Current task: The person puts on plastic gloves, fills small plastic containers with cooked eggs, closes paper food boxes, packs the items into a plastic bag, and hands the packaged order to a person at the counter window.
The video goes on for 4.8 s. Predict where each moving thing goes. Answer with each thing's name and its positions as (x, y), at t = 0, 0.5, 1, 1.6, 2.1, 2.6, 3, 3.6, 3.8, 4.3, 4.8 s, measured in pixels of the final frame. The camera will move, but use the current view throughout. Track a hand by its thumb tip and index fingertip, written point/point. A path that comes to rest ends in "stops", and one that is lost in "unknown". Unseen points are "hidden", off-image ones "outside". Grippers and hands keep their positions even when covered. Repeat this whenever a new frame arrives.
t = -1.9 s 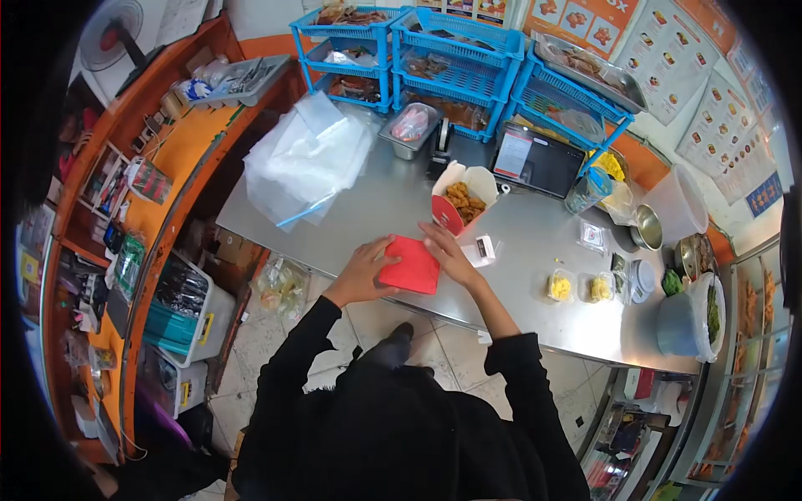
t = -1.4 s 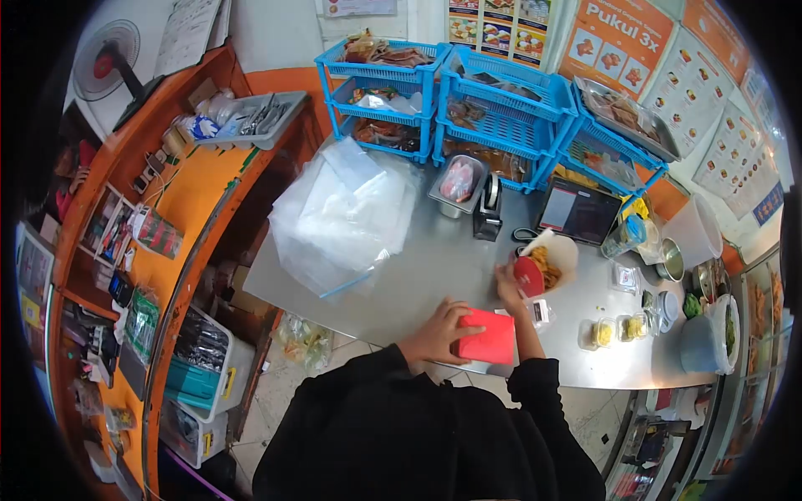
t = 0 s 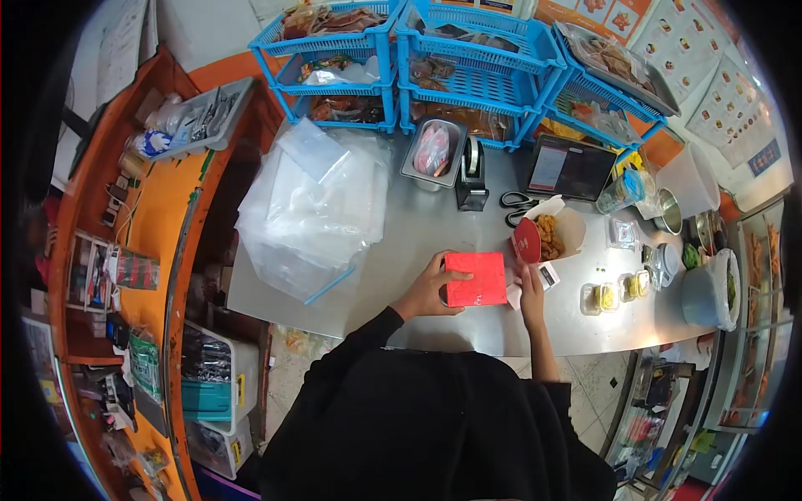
red paper food box: (475, 279) (478, 268) (484, 259) (489, 298) (452, 291) (386, 244) stops
red paper box of fried food: (546, 235) (546, 235) (546, 235) (546, 235) (546, 235) (546, 235) (550, 235) (490, 289) stops
white paper receipt: (541, 279) (541, 279) (541, 279) (541, 279) (541, 279) (572, 279) stops
left hand: (460, 309)/(471, 276) (467, 297)/(473, 264) (473, 293)/(477, 259) (469, 336)/(487, 328) (446, 324)/(452, 310) (418, 276)/(389, 253) (494, 308)/(496, 281) (487, 323)/(473, 284) (489, 321)/(492, 297) (490, 291)/(485, 260) (483, 319)/(488, 281)
right hand: (523, 267)/(511, 266) (471, 201)/(468, 212) (470, 206)/(470, 217) (474, 267)/(463, 259) (500, 279)/(504, 261) (550, 288)/(565, 276) (538, 259)/(544, 259) (498, 333)/(544, 298) (499, 328)/(517, 290) (509, 296)/(531, 268) (506, 225)/(503, 222)

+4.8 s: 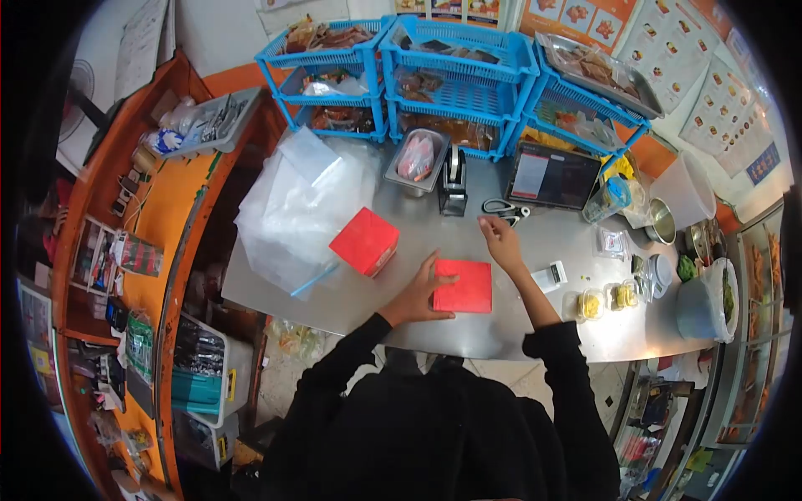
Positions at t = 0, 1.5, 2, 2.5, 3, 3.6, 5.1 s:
red paper box of fried food: (462, 286) (454, 293) (451, 290) (453, 285) (458, 282) (473, 318) (447, 298)
left hand: (452, 315)/(457, 277) (448, 324)/(446, 277) (446, 324)/(452, 284) (449, 318)/(455, 275) (456, 310)/(459, 270) (466, 350)/(461, 338) (353, 391)/(339, 366)
right hand: (478, 226)/(478, 223) (464, 201)/(459, 216) (457, 195)/(455, 206) (456, 203)/(455, 210) (449, 217)/(452, 230) (462, 280)/(459, 285) (457, 282)/(464, 261)

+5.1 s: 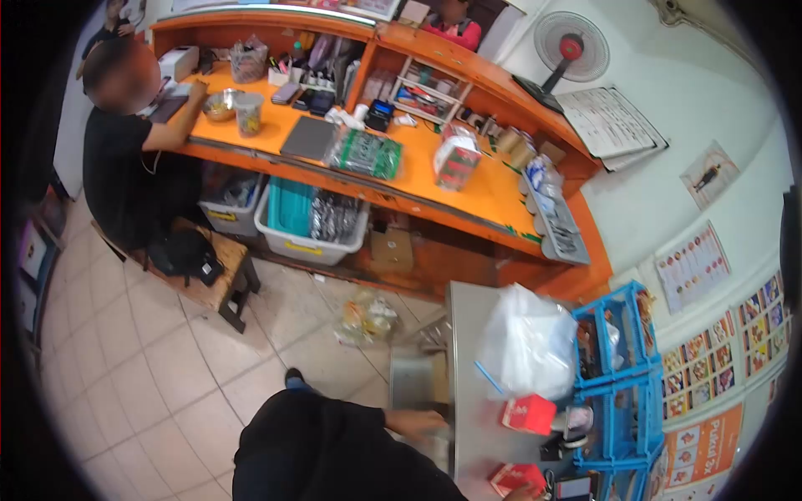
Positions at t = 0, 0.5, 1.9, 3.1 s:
red paper box of fried food: (518, 481) (518, 419) hidden hidden
clear plastic bag with red boxes: (456, 158) (456, 158) (454, 153) (472, 34)
left hand: (424, 441)/(445, 425) (262, 239)/(260, 234) (246, 151)/(237, 163) (250, 152)/(238, 161)
right hand: (525, 481)/(537, 479) (447, 275)/(454, 267) (462, 131)/(464, 130) (488, 7)/(488, 11)

